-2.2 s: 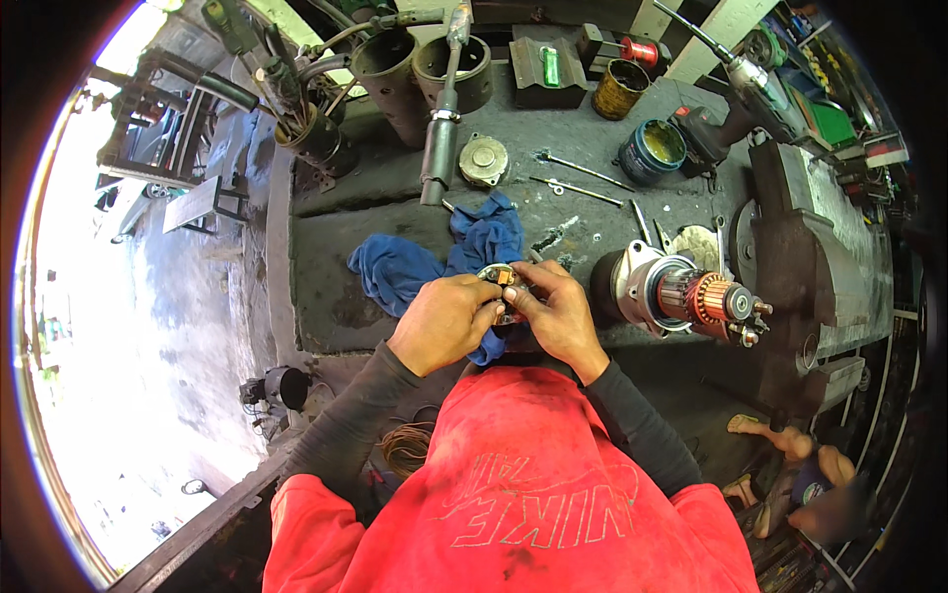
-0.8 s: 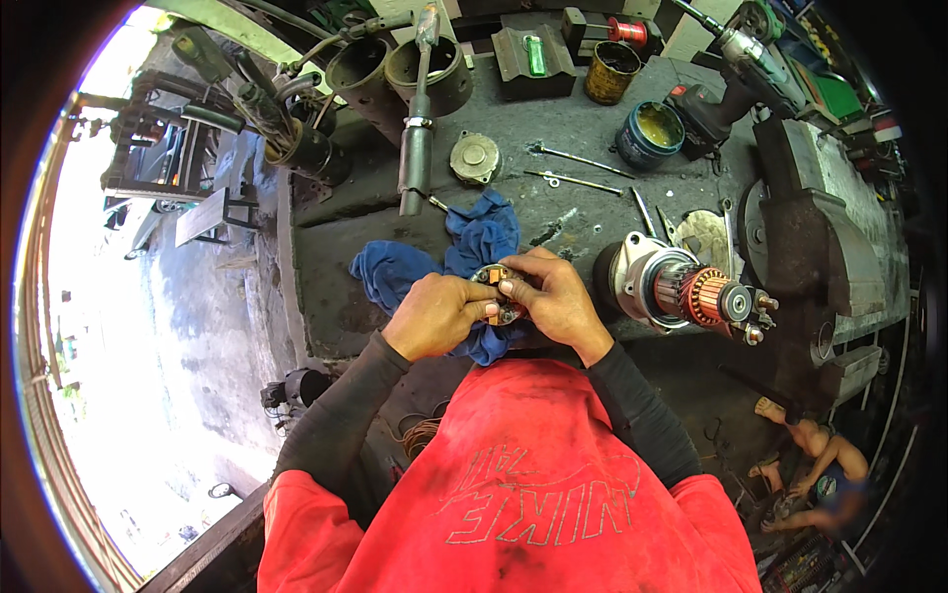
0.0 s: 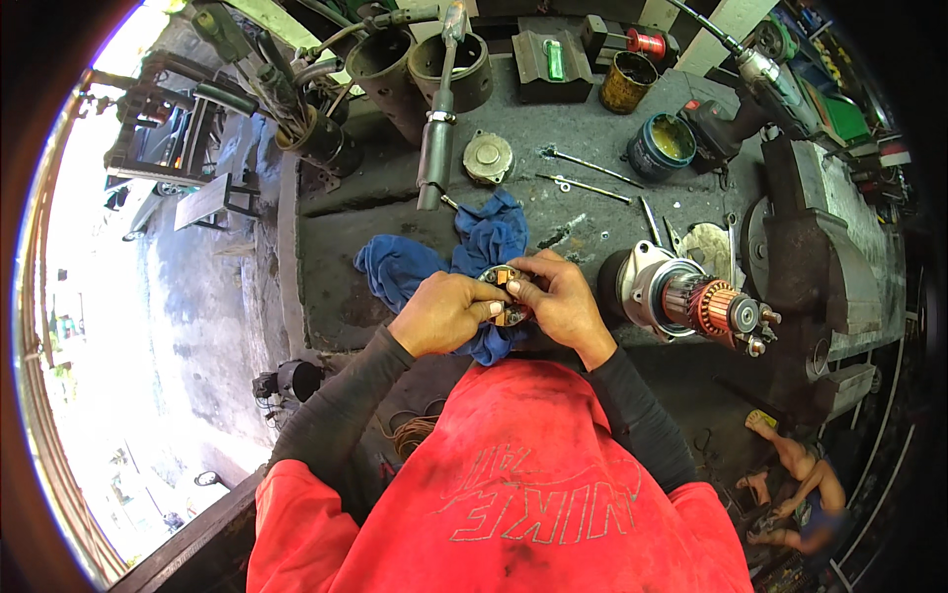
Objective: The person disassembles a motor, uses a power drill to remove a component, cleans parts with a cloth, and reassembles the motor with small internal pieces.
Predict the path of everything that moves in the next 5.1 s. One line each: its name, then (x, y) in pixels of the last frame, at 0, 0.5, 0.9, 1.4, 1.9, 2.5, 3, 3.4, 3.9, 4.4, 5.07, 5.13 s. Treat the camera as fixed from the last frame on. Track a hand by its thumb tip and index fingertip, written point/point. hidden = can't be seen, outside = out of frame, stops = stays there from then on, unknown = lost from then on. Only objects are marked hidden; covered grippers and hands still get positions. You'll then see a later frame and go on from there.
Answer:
cylindrical motor housing with brush holder: (504, 294) (505, 293) (502, 294) (505, 295) (512, 296) (513, 299) (515, 298) stops
left hand: (496, 311)/(504, 299) (496, 310)/(507, 301) (512, 332)/(502, 305) (500, 333)/(482, 271) (514, 330)/(508, 264) (515, 333)/(516, 265) (519, 329)/(519, 263) (524, 331)/(520, 261) (534, 324)/(519, 252) (536, 322)/(514, 255) stops
right hand: (509, 286)/(507, 267) (512, 284)/(508, 269) (512, 284)/(509, 267) (525, 289)/(518, 271) (530, 273)/(526, 252) (536, 287)/(538, 280) (546, 288)/(538, 272) (561, 277)/(544, 269) (547, 275)/(542, 268) (555, 271)/(540, 253) (544, 291)/(541, 270) (544, 295)/(540, 274)

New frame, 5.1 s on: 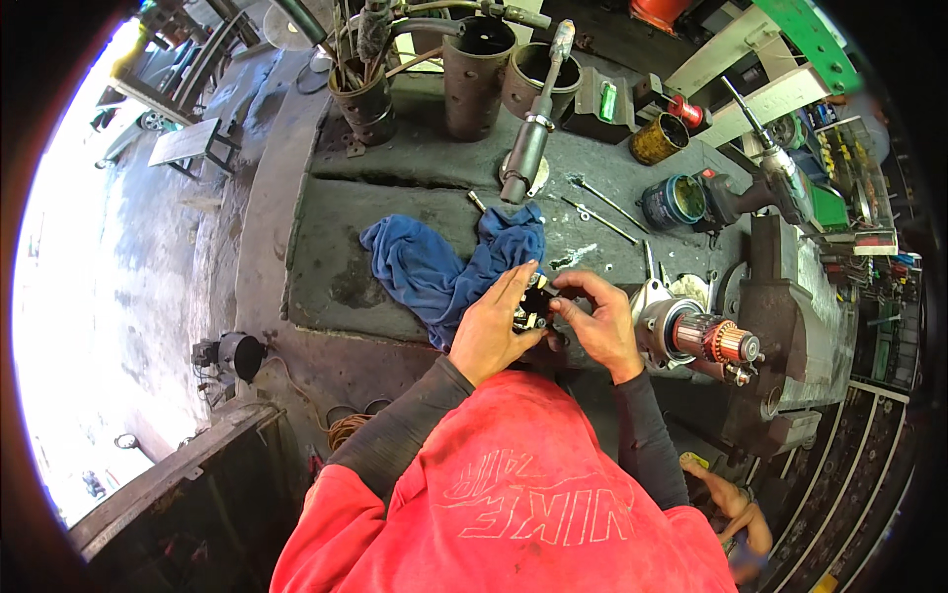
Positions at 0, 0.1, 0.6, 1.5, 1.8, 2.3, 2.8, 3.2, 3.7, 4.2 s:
cylindrical motor housing with brush holder: (533, 301) (534, 301) (533, 294) (531, 296) (533, 295) (529, 294) (534, 299) (531, 296) (524, 300) (513, 295)
left hand: (540, 333)/(533, 264) (540, 332)/(532, 264) (533, 321)/(531, 261) (528, 317)/(533, 263) (523, 312)/(534, 266) (528, 312)/(534, 266) (535, 315)/(537, 270) (533, 322)/(535, 268) (530, 330)/(527, 266) (515, 330)/(524, 257)
right hand: (556, 301)/(557, 281) (555, 304)/(556, 285) (551, 302)/(554, 286) (540, 295)/(550, 294) (538, 293)/(554, 296) (538, 292)/(551, 298) (538, 292)/(557, 282) (539, 286)/(554, 266) (529, 338)/(554, 304) (517, 327)/(537, 297)

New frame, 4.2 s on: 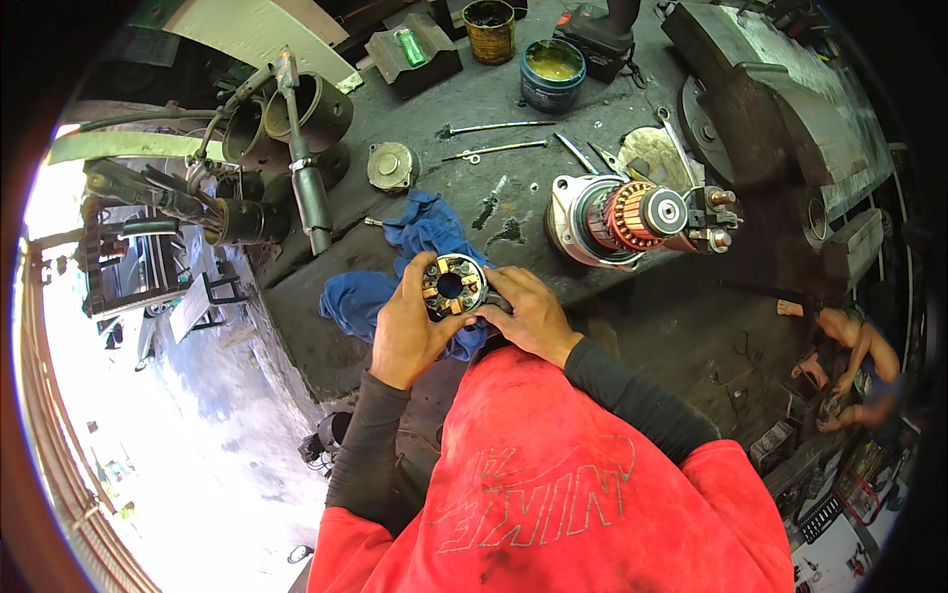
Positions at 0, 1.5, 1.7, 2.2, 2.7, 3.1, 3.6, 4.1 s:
cylindrical motor housing with brush holder: (453, 288) (449, 288) (445, 289) (449, 287) (462, 283) (472, 279) stops
left hand: (471, 319)/(431, 252) (449, 317)/(443, 257) (450, 318)/(443, 256) (452, 326)/(411, 260) (488, 297)/(434, 261) (501, 296)/(443, 258) (492, 295)/(443, 258) (491, 294)/(440, 259)
right hand: (482, 310)/(483, 270) (473, 314)/(478, 277) (472, 314)/(477, 277) (479, 318)/(481, 260) (482, 308)/(441, 250) (491, 303)/(448, 248) stops

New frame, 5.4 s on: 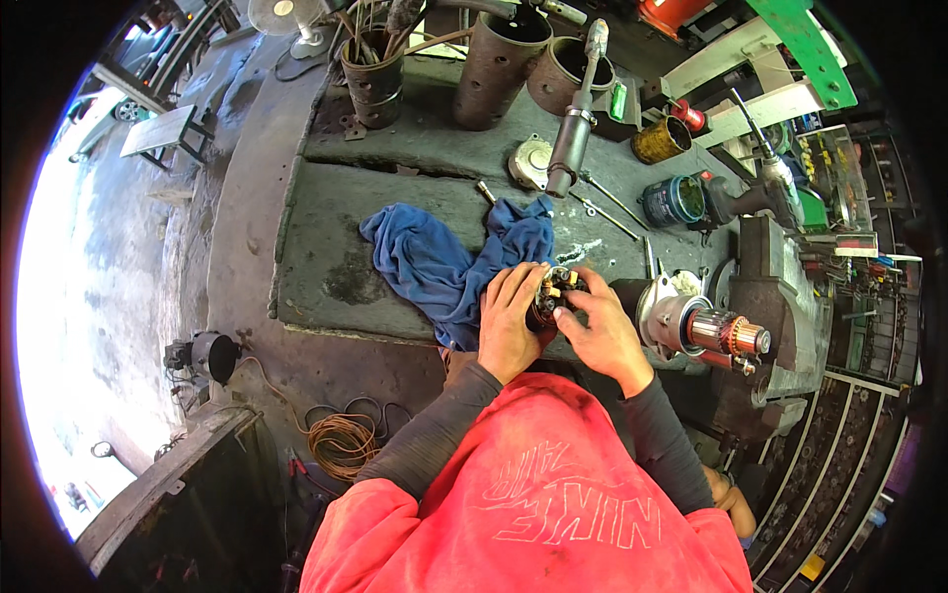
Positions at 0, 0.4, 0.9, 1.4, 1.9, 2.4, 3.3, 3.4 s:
cylindrical motor housing with brush holder: (555, 298) (553, 297) (556, 295) (554, 294) (549, 297) (547, 298) (522, 313) (511, 320)
left hand: (553, 322)/(545, 267) (549, 323)/(544, 265) (545, 318)/(543, 264) (546, 324)/(539, 265) (545, 326)/(540, 266) (545, 328)/(536, 263) (521, 339)/(528, 275) (510, 346)/(519, 282)
right hand: (557, 316)/(560, 299) (559, 314)/(568, 292) (553, 324)/(563, 309) (559, 328)/(572, 260) (560, 323)/(559, 261) (554, 330)/(563, 260) (534, 348)/(551, 284) (515, 361)/(541, 287)

